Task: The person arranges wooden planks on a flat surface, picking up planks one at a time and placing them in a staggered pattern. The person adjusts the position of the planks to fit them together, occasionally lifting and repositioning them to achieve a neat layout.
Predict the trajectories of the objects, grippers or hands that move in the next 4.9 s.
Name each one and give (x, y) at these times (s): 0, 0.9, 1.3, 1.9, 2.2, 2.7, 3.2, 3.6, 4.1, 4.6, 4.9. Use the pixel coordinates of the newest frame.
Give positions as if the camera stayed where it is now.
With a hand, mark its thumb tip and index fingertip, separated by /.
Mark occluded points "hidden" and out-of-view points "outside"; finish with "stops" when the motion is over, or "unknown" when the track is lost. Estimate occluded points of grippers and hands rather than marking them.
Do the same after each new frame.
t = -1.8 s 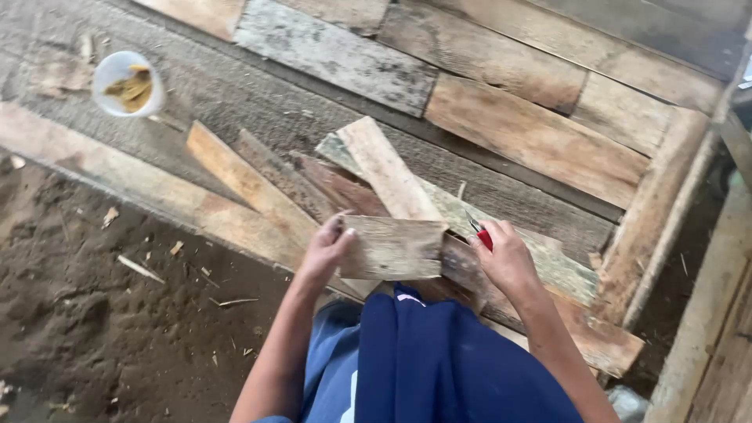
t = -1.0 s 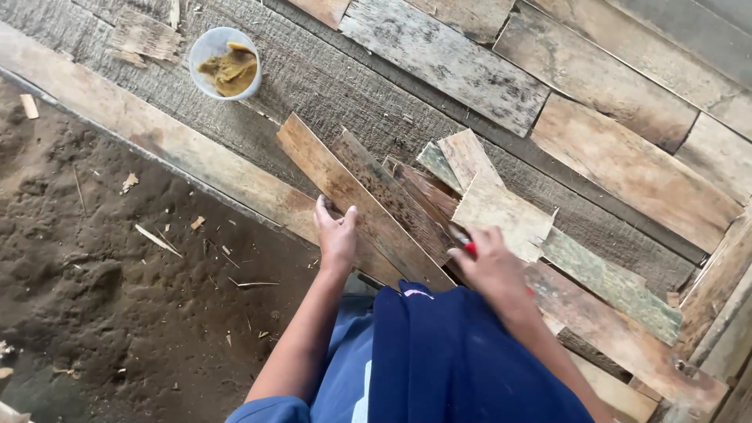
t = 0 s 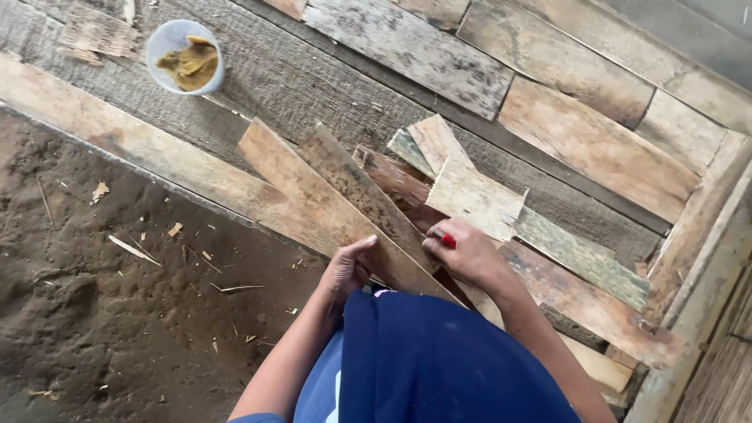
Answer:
red utility knife: (448, 240) (517, 268) (516, 225) (511, 197) (478, 230) (479, 226) (489, 212) (491, 207) (507, 199) (501, 203) (502, 196)
bundle of thin wooden planks: (353, 217) (368, 242) (369, 241) (370, 238) (364, 239) (360, 246) (359, 241) (365, 240) (367, 239) stops
short pale pinkish plank: (439, 143) (439, 143) (439, 143) (439, 143) (439, 143) (439, 143) (439, 143) (456, 149) (456, 184) (458, 200) (460, 194)
long greenish plank: (535, 230) (535, 230) (535, 230) (535, 230) (535, 230) (535, 230) (535, 230) (535, 230) (505, 207) (527, 245) (534, 237)
reddish-brown plank with a knot: (526, 261) (519, 261) (511, 256) (511, 256) (509, 256) (472, 249) (464, 248) (450, 252) stops
left hand: (377, 238)/(374, 237) (388, 276)/(391, 272) (397, 268)/(398, 266) (413, 265)/(413, 263) (418, 266)/(415, 265) (407, 272)/(408, 269) (406, 272)/(406, 265) (407, 273)/(407, 262) (410, 266)/(408, 256) stops
right hand: (425, 242)/(430, 234) (480, 267)/(494, 242) (489, 235)/(510, 203) (499, 198)/(506, 192) (462, 242)/(472, 215) (471, 237)/(476, 219) (473, 218)/(482, 200) (467, 224)/(488, 194) (479, 209)/(500, 190) (471, 229)/(498, 206) (481, 232)/(506, 210)

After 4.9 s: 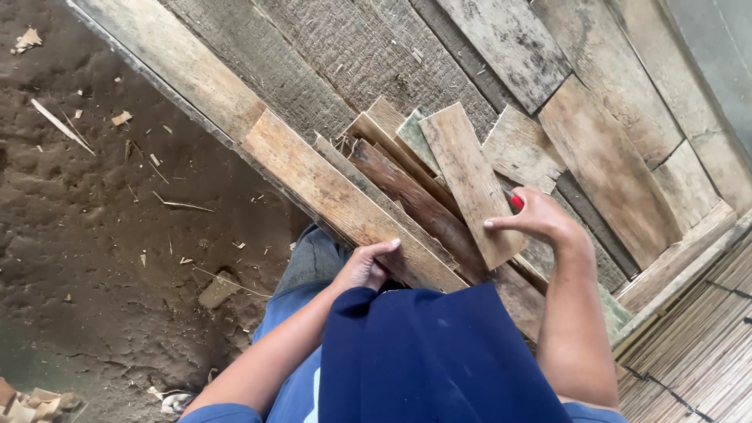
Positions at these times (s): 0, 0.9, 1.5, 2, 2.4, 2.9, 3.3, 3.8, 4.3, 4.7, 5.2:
short pale veneer offcut: (524, 149) (524, 149) (524, 149) (524, 149) (524, 149) (524, 149) (524, 149) (501, 147) (490, 195) (488, 205) (488, 205)
red utility knife: (517, 202) (613, 218) (468, 220) (479, 220) (515, 212) (552, 229) (453, 239) (524, 145) (515, 169) (529, 215) (512, 249)
bundle of thin wooden planks: (358, 206) (358, 212) (372, 235) (379, 236) (373, 235) (388, 244) (410, 261) (402, 267) (403, 261) (398, 255) (295, 234)
short pale pinkish plank: (472, 186) (549, 154) (384, 208) (386, 216) (383, 215) (413, 237) (379, 162) (363, 173) (358, 170) (352, 157) (253, 121)
long greenish plank: (535, 253) (566, 250) (455, 269) (460, 271) (454, 274) (477, 271) hidden hidden hidden hidden hidden
reddish-brown plank with a knot: (464, 247) (464, 247) (464, 247) (454, 227) (492, 230) (491, 237) (437, 280) (415, 294) (419, 288) (410, 285) (275, 292)
left hand: (401, 246)/(393, 235) (400, 247)/(401, 243) (400, 253)/(386, 227) (398, 265)/(396, 249) (394, 268)/(393, 246) (404, 257)/(412, 248) (416, 276)/(403, 241) (394, 279)/(396, 251) (391, 277)/(396, 269) (385, 267)/(383, 262) (296, 259)/(307, 245)
right hand: (485, 232)/(513, 216) (570, 233)/(573, 218) (432, 232)/(437, 214) (449, 248)/(474, 216) (482, 239)/(503, 216) (510, 226)/(539, 238) (424, 272)/(424, 230) (503, 150)/(522, 119) (483, 175)/(506, 165) (506, 213)/(532, 176) (372, 281)/(380, 195)

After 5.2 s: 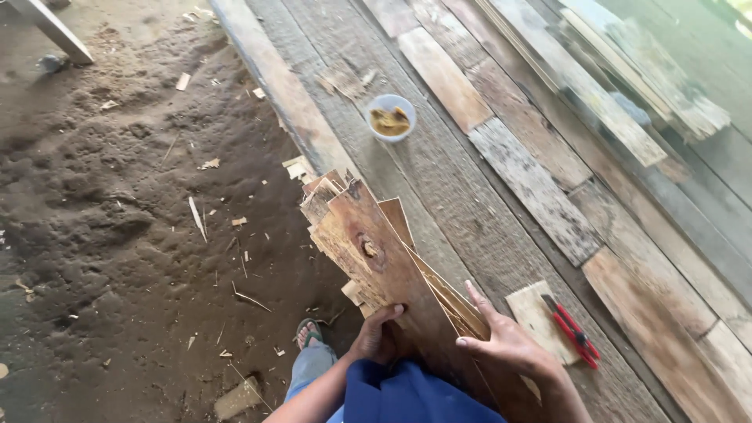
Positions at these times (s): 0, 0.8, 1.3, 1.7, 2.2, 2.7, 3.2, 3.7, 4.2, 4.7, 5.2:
bundle of thin wooden planks: (405, 294) (272, 209) (259, 143) (349, 71) (327, 32) (284, 7) (293, 34) (282, 42) (270, 27) (277, 41) (272, 26)
short pale pinkish plank: (395, 220) hidden hidden hidden hidden outside outside stops
reddish-brown plank with a knot: (411, 305) (249, 206) (240, 128) (322, 47) outside outside outside (270, 8) (287, 8) (281, 6) outside
left hand: (403, 311)/(411, 305) (157, 188)/(178, 179) (169, 101)/(180, 99) (217, 124)/(240, 92) (166, 25)/(181, 27) outside outside outside outside outside outside
right hand: (457, 342)/(469, 281) (246, 230)/(278, 189) (224, 130)/(244, 106) (268, 18)/(298, 11) outside outside outside outside outside outside outside

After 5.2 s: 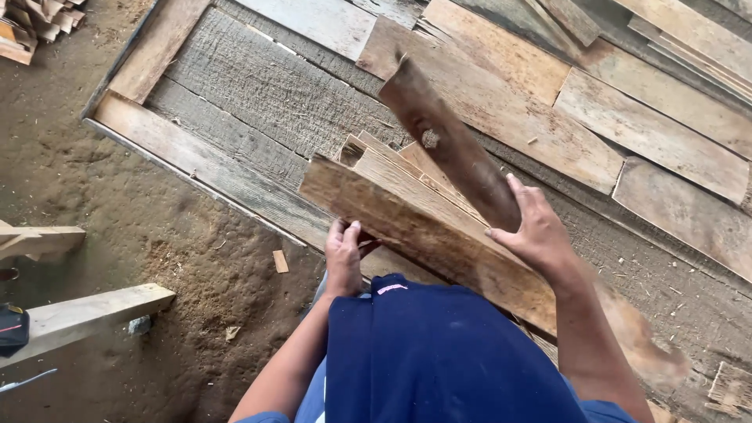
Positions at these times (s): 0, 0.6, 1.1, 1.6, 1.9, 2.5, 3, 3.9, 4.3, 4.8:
bundle of thin wooden planks: (452, 211) (452, 211) (452, 211) (452, 211) (452, 211) (452, 211) (452, 211) (452, 211) (433, 207) (442, 234)
reddish-brown plank with a knot: (517, 217) (462, 228) (462, 228) (462, 228) (462, 228) (462, 228) (462, 228) (462, 228) (515, 256) (507, 265)
long rough orange-brown plank: (452, 247) (418, 237) (368, 84) (340, 82) (336, 84) (334, 78) (327, 71) (321, 66) stops
left hand: (356, 224)/(360, 221) (284, 214)/(283, 219) (244, 64)/(250, 52) (254, 76)/(239, 44) (249, 65)/(237, 41) (252, 65)/(241, 41) (252, 62)/(241, 37) (253, 62)/(243, 39) (265, 90)/(267, 74) (329, 187)/(333, 174)
right hand: (488, 238)/(509, 175) (466, 287)/(470, 222) (409, 141)/(429, 80) (359, 122)/(379, 80) (364, 125)/(375, 84) (369, 125)/(367, 87) (367, 119)/(365, 81) (360, 110)/(366, 71) (411, 184)/(432, 160) (394, 222)/(423, 191)

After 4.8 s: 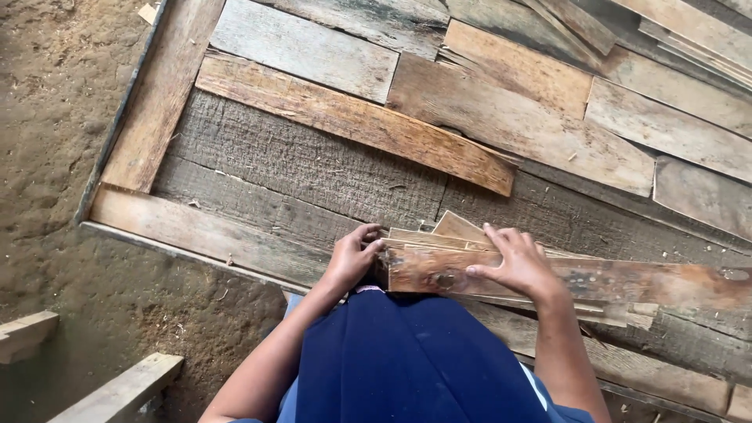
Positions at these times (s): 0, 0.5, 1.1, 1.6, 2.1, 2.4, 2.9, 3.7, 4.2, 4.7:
bundle of thin wooden planks: (523, 276) (525, 290) (386, 252) (386, 252) (386, 252) (386, 252) (386, 252) (386, 252) (534, 287) (517, 302)
short pale pinkish plank: (458, 228) (480, 246) (442, 194) (317, 178) (263, 136) (254, 131) (257, 127) (262, 134) stops
long greenish plank: hidden (514, 253) (514, 253) (514, 253) (514, 253) (514, 253) (514, 253) (514, 253) (540, 262) (517, 208)
reddish-brown plank with a knot: (564, 280) (542, 324) stops
left hand: (383, 242)/(381, 226) (415, 244)/(419, 222) (350, 178)/(353, 171) (234, 163)/(234, 157) (244, 150)/(224, 130) (243, 149)/(219, 128) (245, 145)/(220, 125) (280, 162)/(254, 135) (426, 242)/(425, 223) (378, 187)/(385, 180)
right hand: (470, 273)/(486, 231) (506, 256)/(506, 251) (503, 243)/(515, 195) (377, 222)/(369, 175) (320, 179)/(311, 144) (315, 175)/(308, 141) (316, 172)/(311, 138) (457, 215)/(456, 198) (513, 253)/(509, 245) (571, 246)/(567, 207)

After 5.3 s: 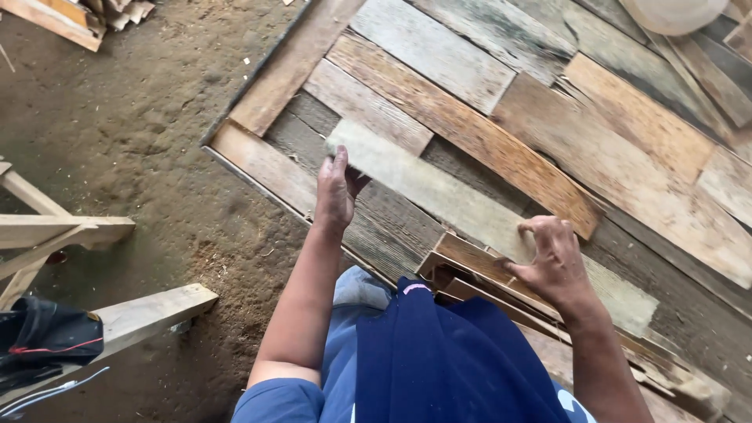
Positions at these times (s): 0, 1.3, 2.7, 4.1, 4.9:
long greenish plank: (488, 221) (394, 176) (392, 191) (388, 174) (390, 168)
left hand: (342, 148)/(346, 144) (323, 146)/(320, 147) (314, 169)/(312, 165) (317, 129)/(299, 106) (325, 131)/(302, 108)
right hand: (507, 264)/(523, 234) (443, 273)/(441, 267) (558, 275)/(568, 271) (471, 257)/(471, 226) (471, 253)/(471, 224)

